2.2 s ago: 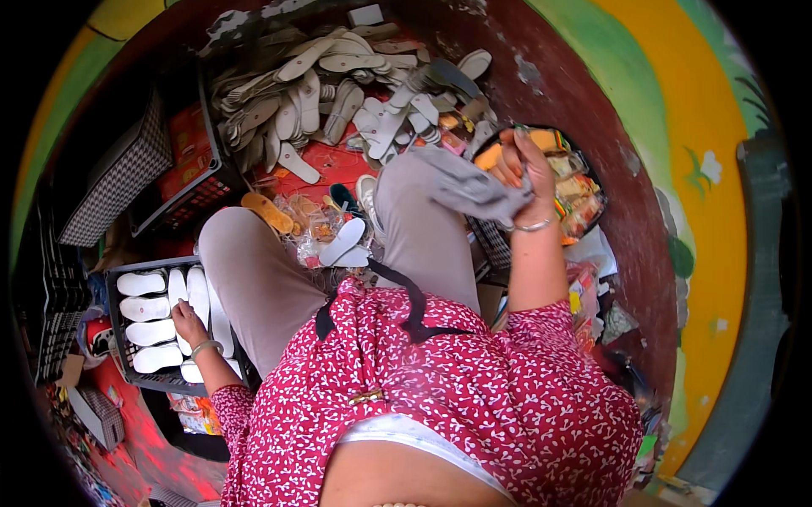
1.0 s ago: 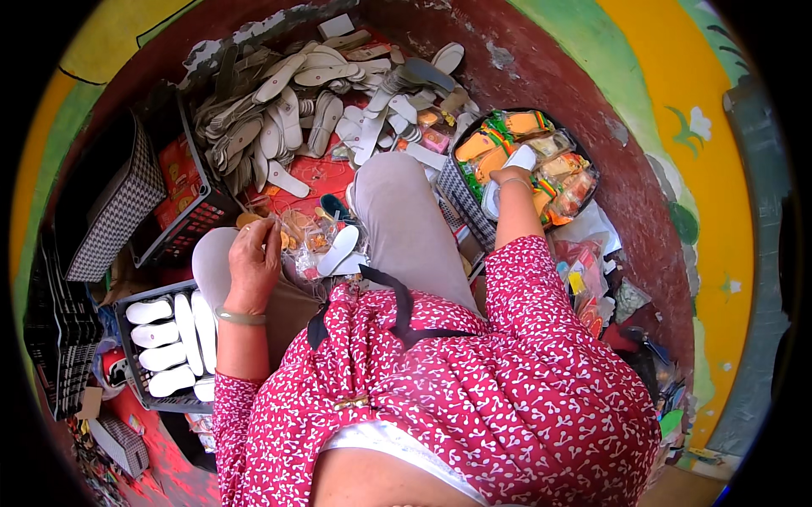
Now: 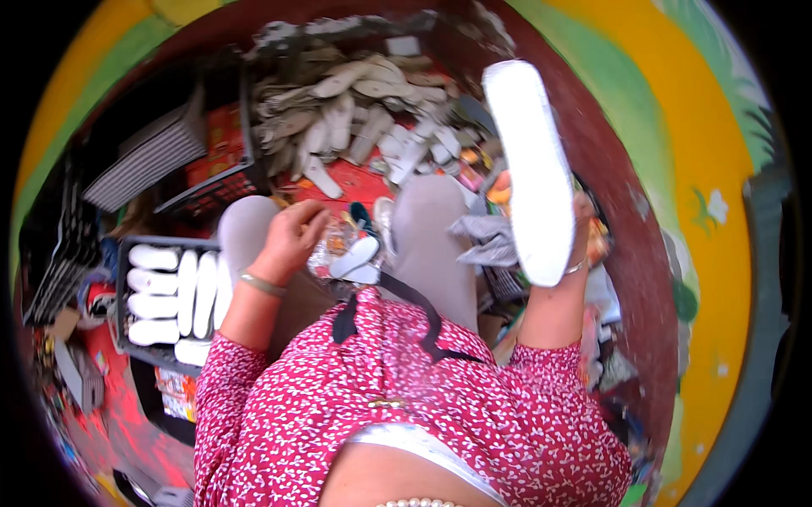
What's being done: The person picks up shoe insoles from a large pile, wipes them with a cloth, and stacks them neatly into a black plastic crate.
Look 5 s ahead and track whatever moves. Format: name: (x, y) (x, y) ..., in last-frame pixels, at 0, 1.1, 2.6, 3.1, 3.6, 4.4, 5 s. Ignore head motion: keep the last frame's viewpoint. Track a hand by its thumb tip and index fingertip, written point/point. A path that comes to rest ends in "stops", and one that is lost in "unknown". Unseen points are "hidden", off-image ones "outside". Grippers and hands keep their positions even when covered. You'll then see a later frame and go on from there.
grey cloth: (487, 240) (387, 253) (372, 264) (384, 247) (386, 251) (356, 254) (393, 246)
white insole: (530, 171) (256, 213) (283, 217) (297, 212) (315, 254) (289, 240) (174, 313)
left hand: (327, 215)/(328, 209) (217, 205)/(220, 179) (201, 212)/(199, 190) (221, 222)/(223, 205) (297, 252)/(291, 213) (268, 258)/(268, 239) (171, 322)/(169, 312)
right hand: (584, 195)/(516, 161) (353, 202)/(347, 195) (354, 211)/(350, 219) (372, 191)/(362, 194) (373, 205)/(360, 198) (354, 199)/(345, 202) (381, 192)/(372, 196)

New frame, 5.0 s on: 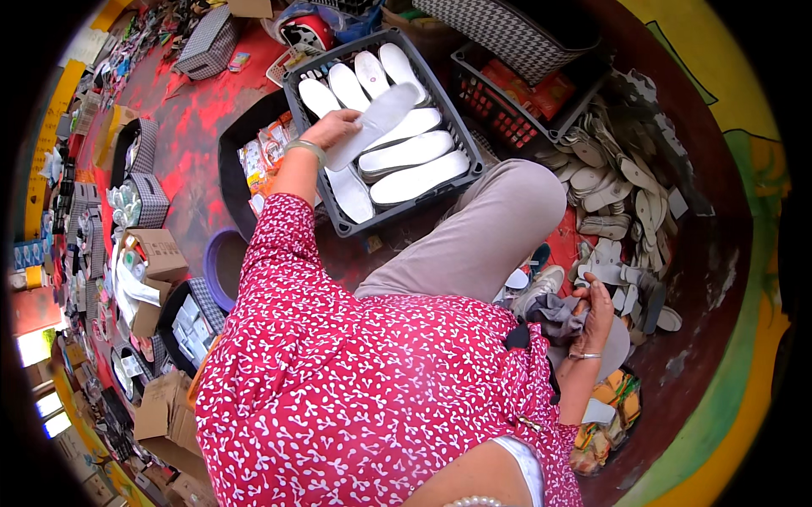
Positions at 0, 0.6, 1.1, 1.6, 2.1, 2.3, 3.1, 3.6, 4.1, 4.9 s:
grey cloth: (554, 314) (552, 313) (553, 315) (552, 314) (550, 315) (550, 315) (557, 316) (575, 327) (584, 465) (565, 405)
white insole: (372, 125) (411, 152) (406, 152) (406, 153) (408, 152) (410, 150) (455, 172) stops
left hand: (361, 126)/(366, 119) (392, 147)/(399, 139) (376, 140)/(375, 135) (363, 178)/(358, 157) (367, 176)/(359, 161) (371, 171)/(363, 158) (424, 148)/(410, 143) (419, 150)/(406, 145) (513, 135)/(509, 139) (561, 240)/(561, 237)
right hand: (596, 281)/(586, 274) (579, 283)/(570, 279) (577, 283)/(567, 280) (573, 281)/(564, 278) (572, 282)/(563, 279) (572, 282)/(563, 278) (601, 293)/(590, 286) (624, 315)/(613, 304) (625, 443)/(619, 439) (587, 395)/(589, 416)

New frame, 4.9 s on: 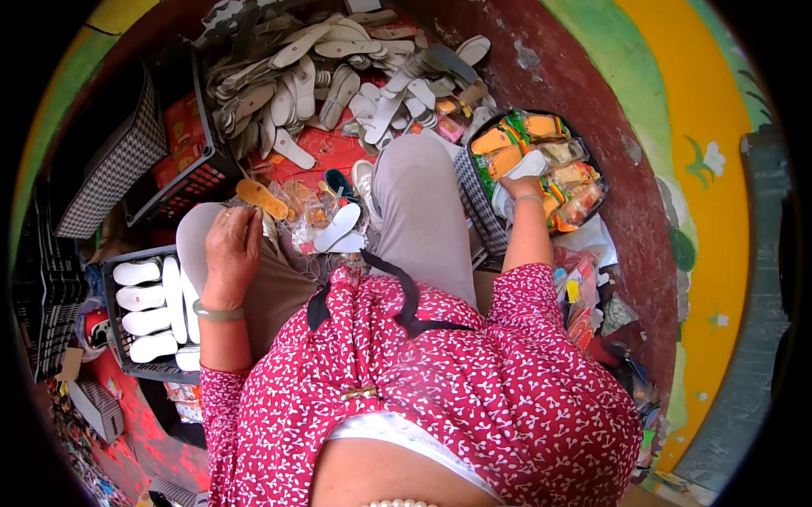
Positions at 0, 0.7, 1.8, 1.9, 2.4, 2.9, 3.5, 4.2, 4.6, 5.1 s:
grey cloth: (502, 205) (534, 234) (518, 232) (519, 232) (524, 230) (543, 244) (575, 218) (325, 259) (347, 244) (334, 203)
white insole stack with grey edges: hidden hidden (532, 192) (533, 192) (535, 189) (561, 202) (614, 185) (235, 207) (252, 204) (278, 245)
white insole stack with grey edges: hidden hidden (534, 195) (535, 195) (538, 191) (563, 206) (615, 193) (240, 204) (257, 201) (291, 245)
right hand: (500, 179)/(529, 181) (547, 191)/(541, 189) (530, 199)/(536, 199) (530, 200)/(536, 200) (534, 196)/(536, 188) (562, 216)/(565, 204) (627, 190)/(616, 181) (263, 214)/(268, 167) (277, 198)/(276, 164) (290, 144)/(265, 143)

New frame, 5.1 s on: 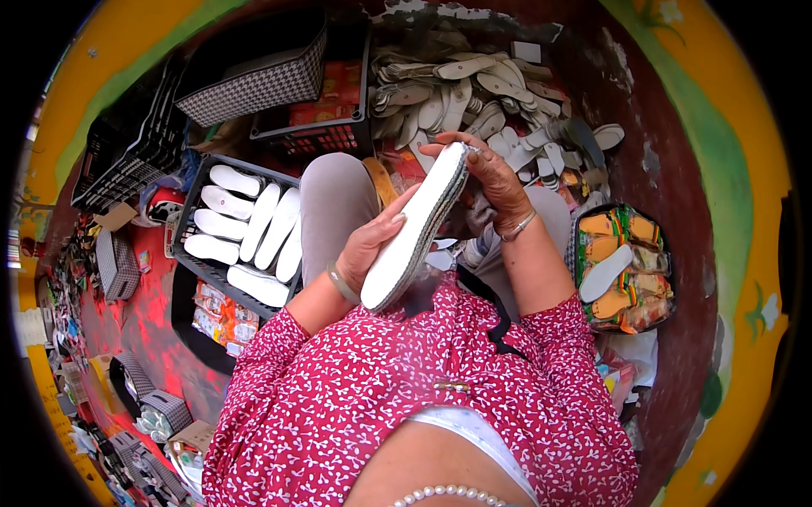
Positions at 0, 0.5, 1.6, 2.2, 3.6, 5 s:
grey cloth: (480, 215) (473, 227) (461, 243) (449, 255) (486, 225) (456, 252)
white insole stack with grey edges: (412, 226) (407, 231) (406, 187) (389, 160) (412, 175) (363, 173)
white insole stack with grey edges: (424, 231) (422, 235) (411, 188) (393, 159) (412, 171) (368, 167)
left hand: (404, 218)/(424, 187) (402, 216)/(416, 183) (403, 163)/(407, 143) (376, 140)/(373, 131) (343, 172)/(338, 137) (365, 167)/(373, 146)
right hand: (471, 151)/(440, 136) (455, 173)/(433, 141) (432, 174)/(415, 189) (413, 200)/(405, 195) (503, 154)/(484, 158) (430, 224)/(431, 179)

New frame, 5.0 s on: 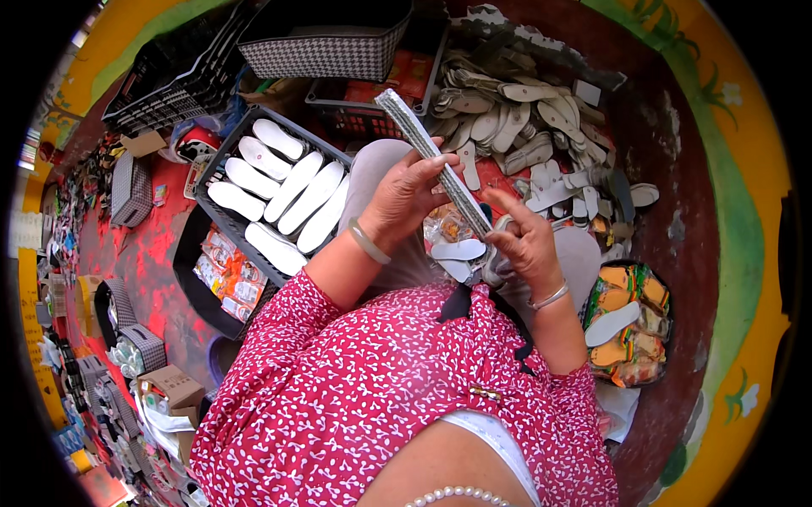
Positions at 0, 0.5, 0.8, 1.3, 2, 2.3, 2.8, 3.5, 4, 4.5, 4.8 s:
grey cloth: (500, 266) (503, 274) (504, 277) (505, 275) (521, 251) (525, 250) (530, 248) (537, 248) (535, 247) hidden hidden
white insole stack with grey edges: (431, 166) (462, 199) (460, 201) (452, 201) (417, 186) (356, 202) (243, 191) (193, 220) (208, 163) (273, 197) (292, 201)
white insole stack with grey edges: (438, 162) (470, 199) (472, 201) (473, 200) (504, 162) (561, 145) (550, 166) (548, 176) (541, 178) (535, 179) (528, 177)
left hand: (436, 160)/(443, 143) (471, 208)/(477, 182) (468, 208)/(478, 184) (460, 197)/(472, 185) (420, 214)/(440, 184) (341, 223)/(353, 184) (232, 181)/(246, 177) (186, 213)/(188, 215) (210, 178)/(192, 157) (266, 202)/(275, 184) (292, 202)/(299, 192)
right hand: (484, 232)/(493, 191) (472, 229)/(472, 200) (475, 227)/(472, 200) (482, 217)/(474, 203) (545, 203)/(544, 191) (603, 182)/(601, 163) (558, 183)/(549, 185) (555, 188)/(552, 197) (550, 188)/(547, 200) (541, 190)/(540, 200) (537, 188)/(534, 196)

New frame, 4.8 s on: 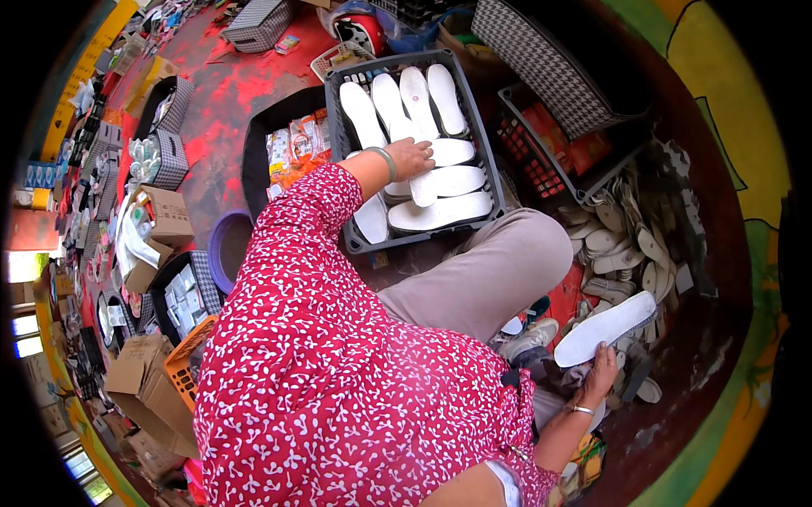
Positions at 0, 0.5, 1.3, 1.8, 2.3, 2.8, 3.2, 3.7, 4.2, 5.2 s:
white insole stack with grey edges: (415, 165) (411, 164) (417, 159) (380, 98) (388, 103) (391, 110) (391, 108) (390, 108) (388, 110) (509, 139)
white insole stack with grey edges: (605, 328) (608, 330) (605, 333) (600, 331) (595, 325) (595, 323) (595, 322) (595, 324) (593, 323) (610, 306)
left hand: (415, 166)/(428, 163) (393, 166)/(397, 165) (415, 163)/(413, 165) (389, 106)/(384, 101) (403, 110)/(398, 106) (391, 108)/(380, 107) (409, 125)/(373, 115) (408, 128)/(378, 121) (399, 119)/(386, 105) (575, 216)/(581, 216)
right hand: (604, 343)/(596, 344) (607, 343)/(599, 342) (603, 345)/(597, 343) (600, 344)/(593, 344) (594, 339)/(589, 338) (596, 335)/(589, 339) (594, 335)/(589, 338) (594, 337)/(588, 339) (594, 337)/(588, 338) (610, 319)/(601, 314)

